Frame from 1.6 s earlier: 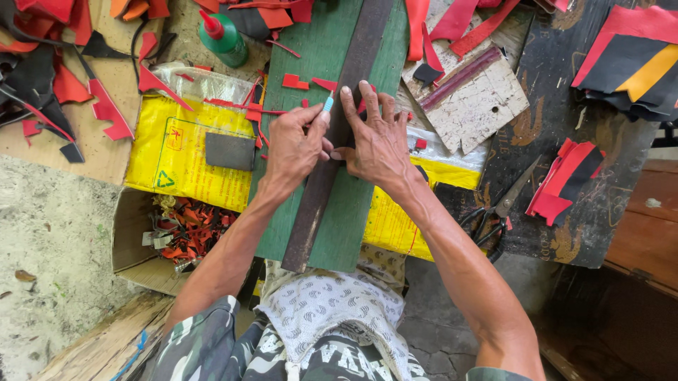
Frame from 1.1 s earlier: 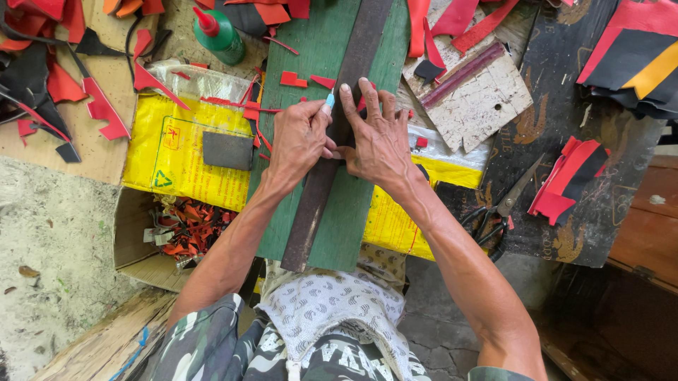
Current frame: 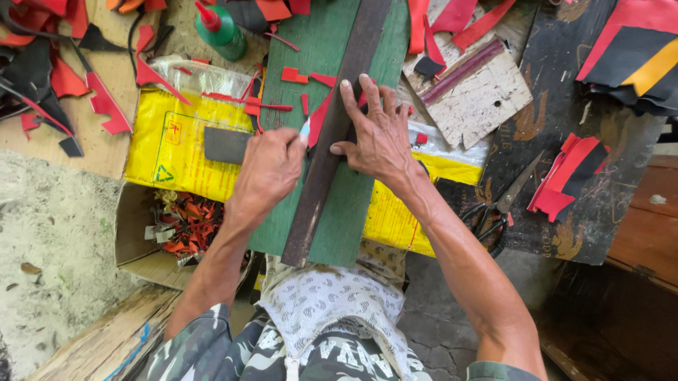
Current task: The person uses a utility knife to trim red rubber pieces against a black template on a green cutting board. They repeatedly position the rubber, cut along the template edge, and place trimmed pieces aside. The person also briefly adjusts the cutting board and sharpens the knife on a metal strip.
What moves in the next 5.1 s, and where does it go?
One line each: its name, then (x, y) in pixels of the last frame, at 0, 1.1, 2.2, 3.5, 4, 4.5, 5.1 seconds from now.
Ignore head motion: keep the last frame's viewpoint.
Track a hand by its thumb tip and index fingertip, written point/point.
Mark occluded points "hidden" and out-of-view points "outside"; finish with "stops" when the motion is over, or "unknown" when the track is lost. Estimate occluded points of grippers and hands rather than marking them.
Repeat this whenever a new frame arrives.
light blue utility knife: (305, 130) (296, 194) (256, 183) (291, 179) (292, 176) (291, 178) (283, 179)
long dark metal straightedge: (336, 127) (346, 99) (322, 86) (339, 110) (341, 103) (341, 108) (341, 91)
pinkish-red and black rubber piece: (361, 103) (361, 111) (480, 139) (625, 43) stops
orange-red and black rubber piece: hidden hidden hidden outside outside outside (381, 116)
left hand: (308, 136)/(299, 147) (317, 215)/(289, 196) (278, 191)/(263, 187) (309, 186)/(294, 199) (310, 185)/(296, 197) (309, 186)/(296, 198) (303, 187)/(292, 198)
right hand: (335, 157)/(345, 85) (350, 155)/(369, 150) (483, 167)/(501, 152) outside outside outside (417, 126)/(420, 116)

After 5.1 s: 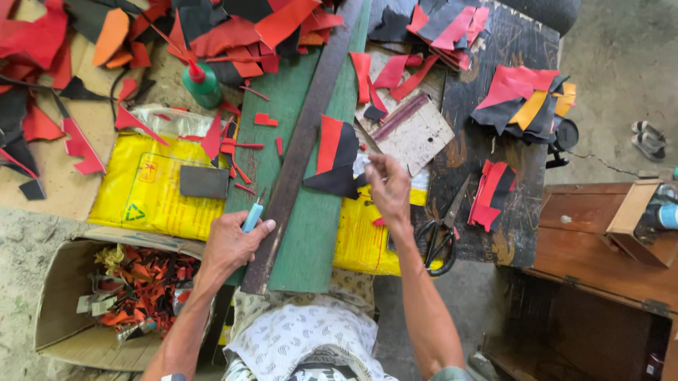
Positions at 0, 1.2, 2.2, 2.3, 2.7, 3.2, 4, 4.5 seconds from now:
light blue utility knife: (252, 217) (251, 235) (251, 256) (244, 252) (243, 251) (242, 250) (244, 250) (217, 243)
long dark metal straightedge: (303, 138) (305, 166) (309, 162) (307, 152) (303, 156) (302, 156) (303, 157) (292, 161)
orange-red and black rubber piece: (338, 158) (334, 160) (339, 160) (360, 161) (405, 155) (413, 156) (413, 157) (338, 168)
left hand: (272, 223)/(261, 235) (271, 236)/(272, 241) (268, 251)/(267, 257) (262, 249)/(260, 254) (260, 248)/(256, 254) (260, 248)/(255, 254) (262, 248)/(257, 255) (240, 248)/(243, 254)
right hand: (368, 164)/(370, 156) (338, 178)/(346, 167) (346, 180)/(358, 152) (371, 181)/(377, 157) (405, 175)/(414, 164) (414, 176)/(424, 165) (411, 178)/(423, 169) (354, 188)/(362, 165)

